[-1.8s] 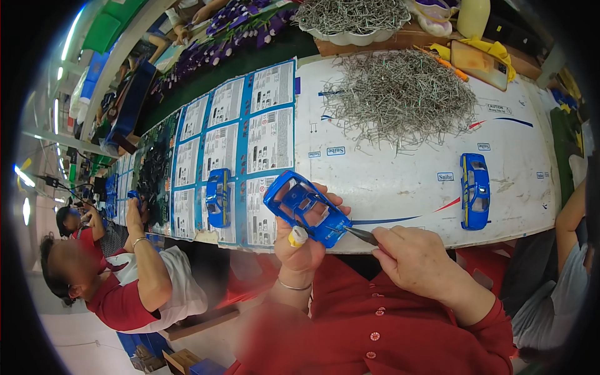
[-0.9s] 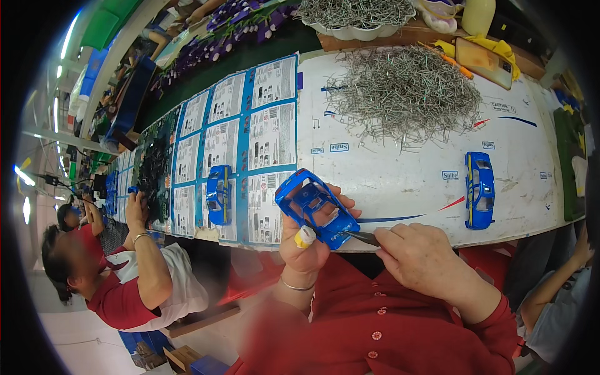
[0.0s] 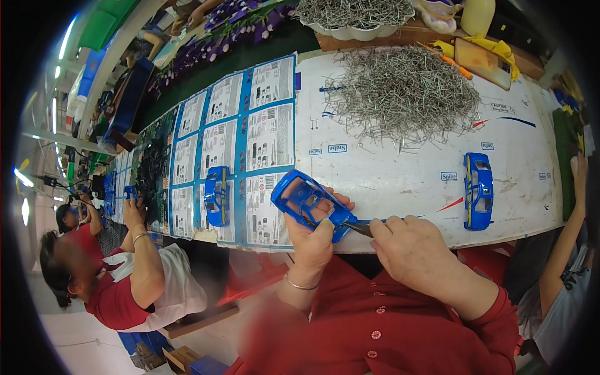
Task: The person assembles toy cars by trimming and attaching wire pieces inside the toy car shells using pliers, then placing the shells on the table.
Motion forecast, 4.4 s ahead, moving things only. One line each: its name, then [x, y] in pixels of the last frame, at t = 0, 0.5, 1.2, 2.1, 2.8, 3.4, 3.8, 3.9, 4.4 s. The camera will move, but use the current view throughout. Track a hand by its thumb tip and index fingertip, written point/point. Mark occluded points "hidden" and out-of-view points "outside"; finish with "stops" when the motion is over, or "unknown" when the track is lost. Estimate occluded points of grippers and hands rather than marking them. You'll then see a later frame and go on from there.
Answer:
blue toy car shell: [312, 205] [313, 198] [314, 200] [319, 202] [328, 196] [330, 194] [331, 189] [327, 193] [267, 194]
red-handled pliers: [364, 229] [355, 219] [360, 224] [359, 225] [359, 222] [355, 215] [360, 212] [357, 216] [393, 241]
left hand: [330, 222]/[318, 184] [330, 217]/[310, 180] [330, 214]/[314, 183] [332, 219]/[310, 178] [336, 219]/[319, 175] [336, 220]/[319, 179] [339, 217]/[319, 171] [338, 217]/[314, 174] [279, 213]/[264, 186]
right hand: [381, 245]/[386, 237] [376, 234]/[377, 227] [376, 242]/[381, 235] [380, 242]/[381, 232] [387, 234]/[379, 215] [383, 219]/[381, 210] [387, 219]/[384, 210] [384, 223]/[381, 214] [407, 257]/[395, 235]

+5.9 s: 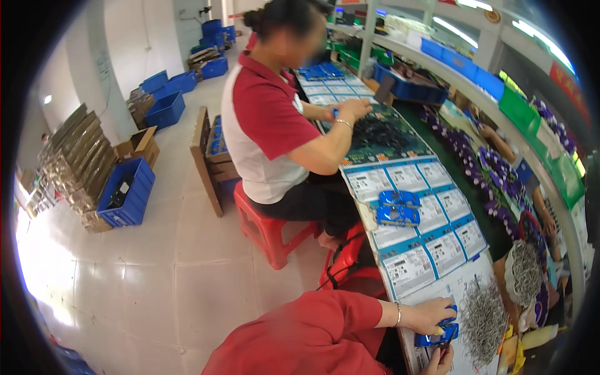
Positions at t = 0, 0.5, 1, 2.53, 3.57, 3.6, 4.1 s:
red-handled pliers: [441, 352] [456, 344] [454, 342] [443, 348] hidden hidden [424, 358]
left hand: [436, 335]/[452, 319] [433, 321]/[447, 308] [431, 322]/[445, 309] [519, 348]/[558, 319] unknown
right hand: [439, 350]/[444, 345] [455, 348]/[453, 339] [446, 347]/[452, 339] [437, 354]/[438, 345] [414, 360]/[421, 348] [415, 360]/[423, 348] [414, 365]/[419, 353]

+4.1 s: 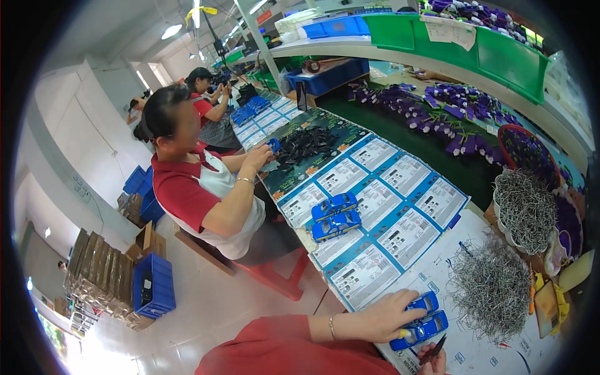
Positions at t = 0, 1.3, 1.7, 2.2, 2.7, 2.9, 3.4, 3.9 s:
blue toy car shell: [415, 307] [408, 288] [405, 285] [405, 286] [406, 284] [406, 283] [405, 288] [394, 282]
red-handled pliers: [435, 351] [439, 346] [436, 345] [437, 345] [438, 341] [439, 341] [435, 347] [451, 349]
left hand: [404, 330]/[425, 312] [401, 291]/[418, 276] [401, 290]/[416, 274] [401, 291]/[416, 275] [402, 289]/[416, 273] [402, 289]/[416, 272] [400, 297]/[416, 277] [384, 278]/[404, 284]
right hand: [422, 362]/[430, 345] [427, 358]/[434, 344] [423, 360]/[430, 343] [423, 359]/[431, 343] [425, 356]/[432, 340] [426, 354]/[432, 339] [426, 356]/[432, 341] [450, 357]/[442, 355]

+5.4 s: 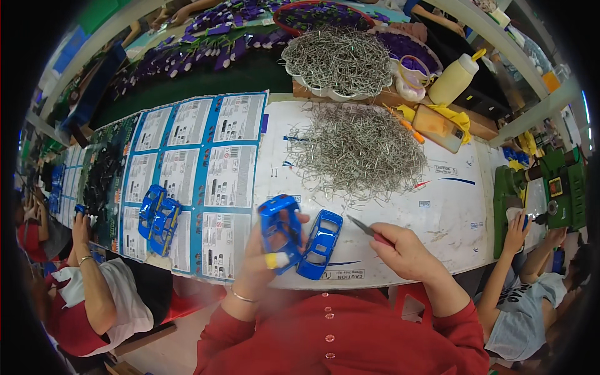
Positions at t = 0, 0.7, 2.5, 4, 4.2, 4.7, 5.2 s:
blue toy car shell: [280, 233] [284, 232] [249, 230] [255, 230] [251, 236] [252, 243] [255, 245]
red-handled pliers: [370, 232] [355, 249] [316, 252] [309, 259] [313, 256] [311, 261] [312, 262]
left hand: [283, 259]/[291, 206] [285, 245]/[293, 210] [227, 255]/[230, 204] [277, 248]/[262, 210] [276, 253]/[254, 214] [274, 269]/[264, 222] [274, 273]/[267, 223]
right hand: [375, 244]/[374, 234] [359, 267]/[359, 247] [326, 270]/[324, 249] [320, 276]/[320, 261] [325, 275]/[324, 258] stops

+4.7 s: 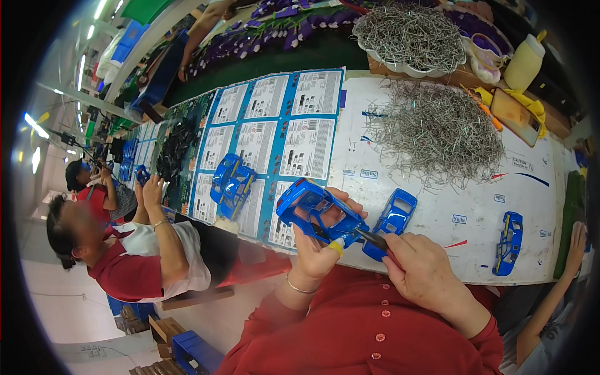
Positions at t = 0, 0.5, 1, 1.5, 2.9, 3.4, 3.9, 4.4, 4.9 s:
blue toy car shell: [321, 214] [324, 216] [329, 217] [330, 213] [320, 214] [323, 207] [313, 208] [335, 209] [348, 209]
red-handled pliers: [378, 241] [378, 242] [378, 242] [377, 241] [370, 241] [364, 232] [359, 227] [361, 229] [367, 225]
left hand: [339, 243]/[336, 194] [337, 247]/[338, 195] [338, 248]/[342, 198] [342, 234]/[343, 196] [341, 231]/[328, 192] [336, 228]/[322, 190] [328, 223]/[310, 190] [340, 228]/[323, 193] [346, 233]/[336, 192]
right hand: [389, 261]/[388, 240] [391, 262]/[389, 239] [396, 261]/[392, 237] [394, 264]/[391, 239] [380, 260]/[381, 240] [379, 251]/[380, 240] [368, 249]/[375, 237] [380, 248]/[381, 236] [387, 239]/[388, 230]

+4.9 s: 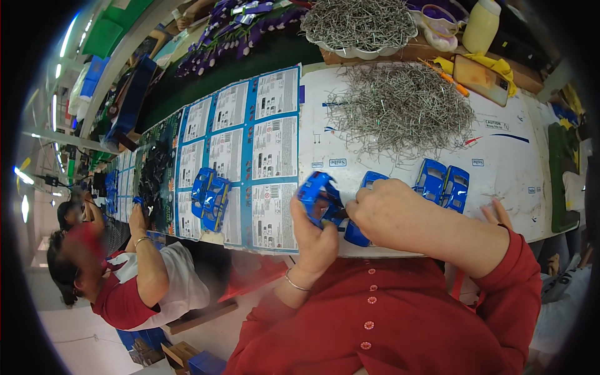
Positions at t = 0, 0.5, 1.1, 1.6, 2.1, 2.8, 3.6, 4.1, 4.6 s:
blue toy car shell: [322, 200] [288, 202] [296, 200] [288, 197] [286, 198] [291, 198] [212, 198] stops
blue toy car shell: [366, 208] [366, 208] [366, 208] [366, 208] [366, 208] [366, 208] [366, 208] [295, 201] [320, 203]
red-handled pliers: [344, 213] [337, 215] [335, 216] [336, 217] [334, 215] [342, 218] [418, 173] [377, 169] [370, 207]
left hand: [327, 225]/[309, 187] [307, 216]/[281, 186] [313, 218]/[288, 187] [308, 215]/[281, 184] [308, 217]/[284, 185] [312, 215]/[287, 183] [310, 202]/[296, 174] [306, 217]/[305, 181] [331, 209]/[336, 177]
right hand: [367, 224]/[366, 214] [346, 237]/[353, 221] [358, 232]/[349, 210] [349, 236]/[355, 222] [351, 233]/[353, 220] [359, 234]/[356, 217] [426, 192]/[426, 172] [396, 183]/[393, 172] [397, 211]/[389, 198]

